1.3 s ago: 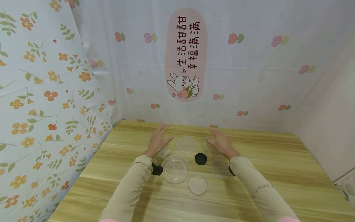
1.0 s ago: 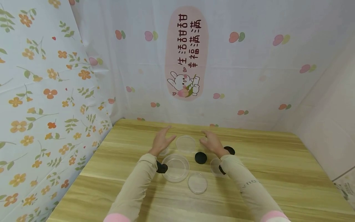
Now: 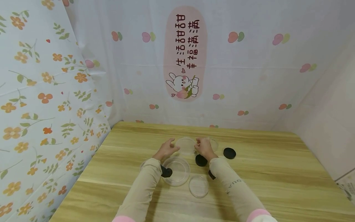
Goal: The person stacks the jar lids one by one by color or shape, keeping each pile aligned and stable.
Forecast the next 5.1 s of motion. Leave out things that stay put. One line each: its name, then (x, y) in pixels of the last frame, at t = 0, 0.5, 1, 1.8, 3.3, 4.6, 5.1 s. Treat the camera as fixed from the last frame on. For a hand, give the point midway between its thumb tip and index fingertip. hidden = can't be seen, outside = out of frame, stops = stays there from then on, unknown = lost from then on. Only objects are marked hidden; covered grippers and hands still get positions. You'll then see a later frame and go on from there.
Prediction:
large clear plastic lid: (185, 146) (184, 146) (183, 145) (184, 144) (180, 149) (176, 167) (176, 169)
left hand: (179, 143) (177, 144) (177, 144) (178, 143) (172, 146) (169, 163) (169, 165)
right hand: (197, 141) (195, 145) (198, 147) (195, 142) (193, 146) (187, 162) (186, 163)

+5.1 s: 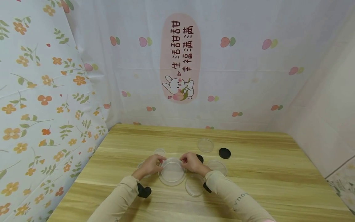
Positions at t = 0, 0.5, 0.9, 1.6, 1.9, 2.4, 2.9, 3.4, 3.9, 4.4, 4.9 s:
left hand: (166, 165) (166, 165) (166, 165) (173, 159) (183, 160) (203, 162) (211, 165) (214, 167) (216, 169) (215, 170) (214, 167)
right hand: (182, 163) (182, 164) (182, 164) (191, 160) (201, 159) (218, 159) (228, 162) (230, 169) (232, 169) (232, 170) (230, 167)

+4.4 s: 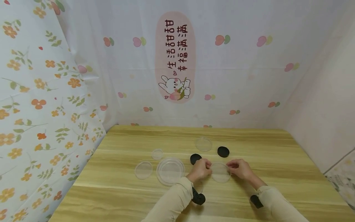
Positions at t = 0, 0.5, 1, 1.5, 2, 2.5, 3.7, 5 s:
large clear plastic lid: (220, 172) (220, 171) (213, 167) (201, 164) (187, 162) (176, 165) (170, 170) (170, 170)
left hand: (213, 169) (212, 165) (205, 161) (195, 156) (182, 156) (171, 160) (165, 164) (165, 163)
right hand: (230, 168) (229, 165) (222, 161) (212, 158) (198, 155) (186, 158) (179, 163) (179, 163)

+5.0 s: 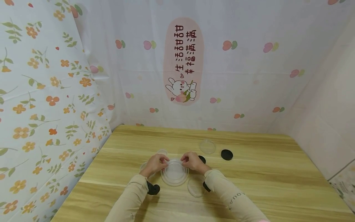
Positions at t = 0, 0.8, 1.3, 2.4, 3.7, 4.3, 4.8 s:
clear yellowish plastic lid: (207, 146) (207, 146) (207, 146) (208, 146) (200, 148) (192, 150) (188, 151)
left hand: (170, 164) (176, 157) (189, 152) (202, 145) (197, 148) (188, 150) (182, 151)
right hand: (183, 164) (188, 159) (203, 157) (218, 144) (207, 146) (200, 148) (196, 150)

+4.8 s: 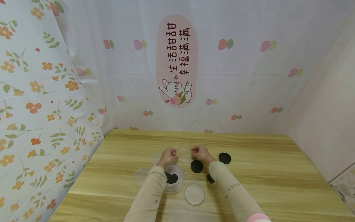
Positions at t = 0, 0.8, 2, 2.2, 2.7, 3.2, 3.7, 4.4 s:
clear yellowish plastic lid: (184, 155) (184, 152) (178, 158) (176, 162) (172, 171) (170, 174) stops
left hand: (178, 155) (177, 150) (172, 154) (170, 158) (166, 166) (165, 169) stops
right hand: (193, 153) (192, 149) (188, 154) (186, 157) (180, 165) (179, 169) stops

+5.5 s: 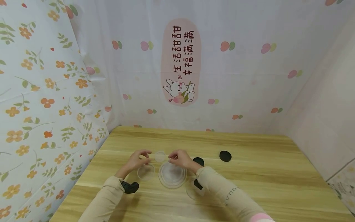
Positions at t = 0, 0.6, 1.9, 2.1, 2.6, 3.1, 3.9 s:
small clear plastic lid: (145, 172) (145, 172) (144, 171) (142, 171) (140, 172) (141, 167) (156, 156)
left hand: (152, 156) (141, 155) (139, 168) (137, 168) (135, 168) (136, 163) (151, 152)
right hand: (170, 160) (161, 159) (153, 166) (152, 168) (151, 169) (151, 163) (165, 152)

